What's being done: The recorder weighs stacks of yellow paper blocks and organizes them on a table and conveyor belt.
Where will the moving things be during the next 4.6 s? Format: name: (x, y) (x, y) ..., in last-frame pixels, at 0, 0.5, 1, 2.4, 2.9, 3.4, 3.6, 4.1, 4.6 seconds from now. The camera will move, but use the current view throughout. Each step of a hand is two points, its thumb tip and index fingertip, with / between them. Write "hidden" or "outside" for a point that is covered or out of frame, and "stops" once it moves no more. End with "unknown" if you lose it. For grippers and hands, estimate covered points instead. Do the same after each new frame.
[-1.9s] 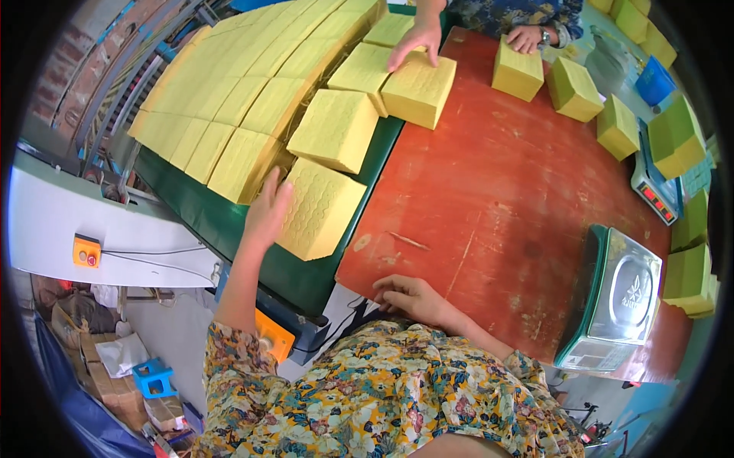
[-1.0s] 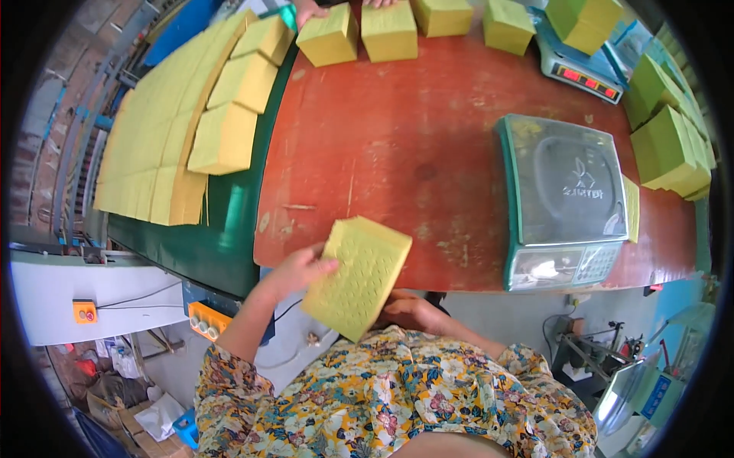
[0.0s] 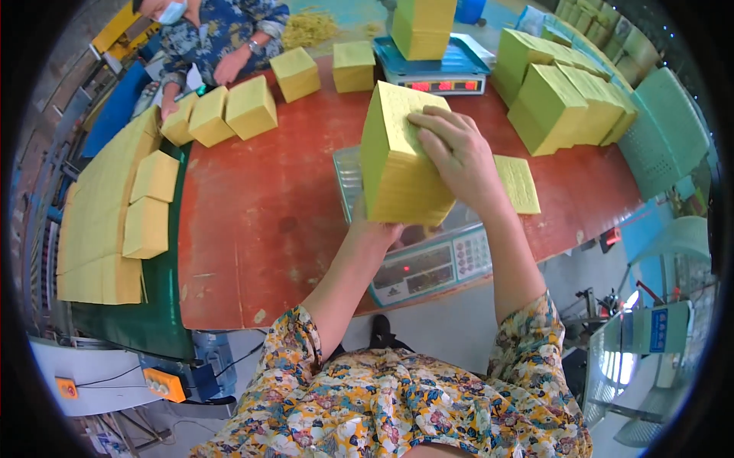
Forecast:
yellow paper block: (404, 158) (404, 177) (403, 197) stops
yellow paper block: (146, 228) (146, 228) (157, 228) (294, 311) (282, 316) (392, 100) (398, 119) (403, 126) (406, 127)
left hand: (378, 168)/(396, 163) (164, 229)/(165, 225) (145, 225)/(154, 228) (264, 331)/(266, 310) (248, 335)/(262, 314) (341, 91)/(345, 98) (353, 114)/(353, 115) (361, 121)/(358, 123) (347, 115)/(358, 125)
right hand: (427, 137)/(421, 119) (437, 165)/(428, 142) (248, 296)/(243, 278) (331, 316)/(316, 318) (321, 322)/(317, 312) (440, 118)/(424, 121) (440, 134)/(426, 136) (442, 143)/(428, 143) (444, 146)/(431, 141)

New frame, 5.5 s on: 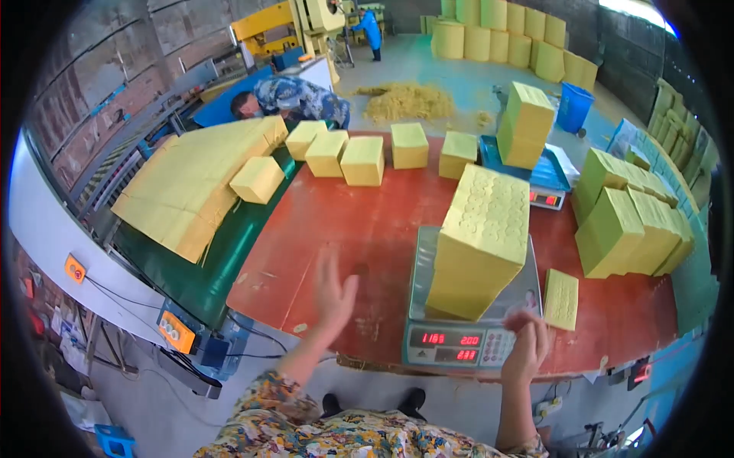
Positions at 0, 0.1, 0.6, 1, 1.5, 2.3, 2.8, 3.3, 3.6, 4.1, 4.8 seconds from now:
left hand: (355, 276)/(340, 250) (298, 296)/(285, 274) (294, 300)/(285, 278) (297, 300)/(288, 276) (299, 301)/(289, 277) (304, 303)/(294, 280) (304, 303)/(294, 280) (304, 304)/(294, 280) (297, 303)/(290, 285) (296, 304)/(288, 279) (302, 304)/(292, 280)
right hand: (523, 317)/(516, 302) (462, 369)/(454, 362) (342, 329)/(340, 314) (354, 327)/(362, 307) (472, 314)/(512, 297) (508, 317)/(540, 302) (516, 320)/(545, 303) (515, 316)/(542, 298) (483, 313)/(499, 293) (460, 317)/(491, 297) (420, 323)/(425, 305)

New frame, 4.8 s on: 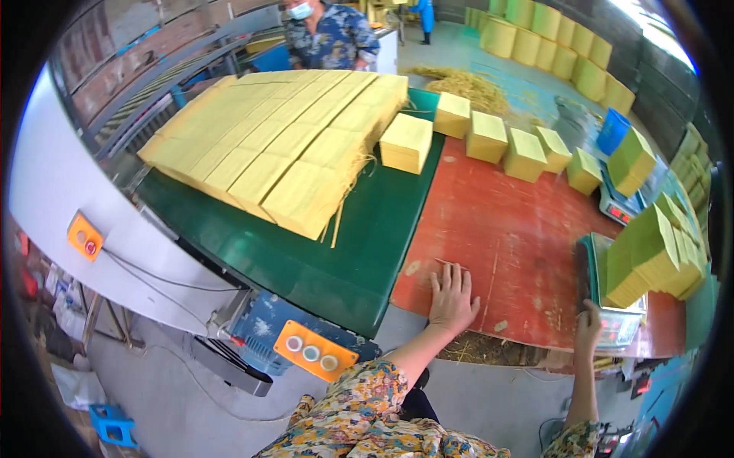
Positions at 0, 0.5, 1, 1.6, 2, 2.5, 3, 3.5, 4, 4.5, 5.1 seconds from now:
right hand: (584, 313)/(589, 298) (545, 320)/(548, 306) stops

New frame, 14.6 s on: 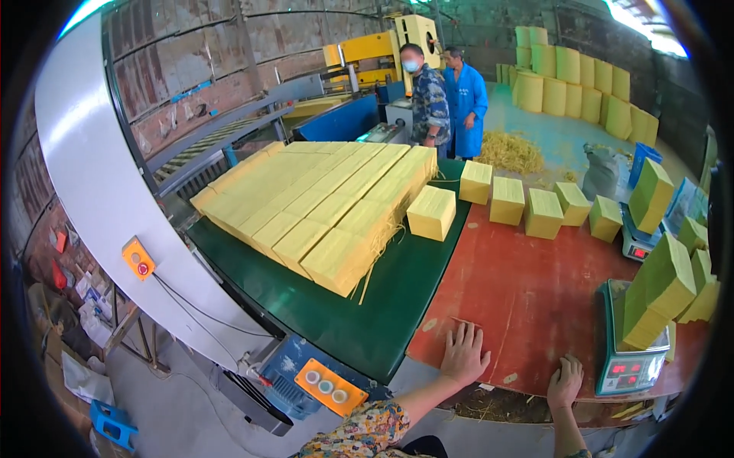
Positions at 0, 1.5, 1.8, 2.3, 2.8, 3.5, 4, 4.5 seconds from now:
thin yellow paper strip: hidden hidden hidden hidden (482, 317) (437, 279) stops
left hand: (487, 352)/(478, 329) (477, 349)/(471, 328) (525, 345)/(522, 324) (632, 291)/(632, 284) (481, 301)/(482, 301) (555, 305)/(558, 281) (625, 341)/(627, 316) (631, 350)/(638, 321)
right hand: (560, 373)/(564, 361) (554, 368)/(558, 359) (552, 369)/(558, 359) (544, 374)/(551, 362) (543, 377)/(549, 364) (550, 377)/(555, 365) (549, 381)/(553, 375) (542, 388)/(550, 377)

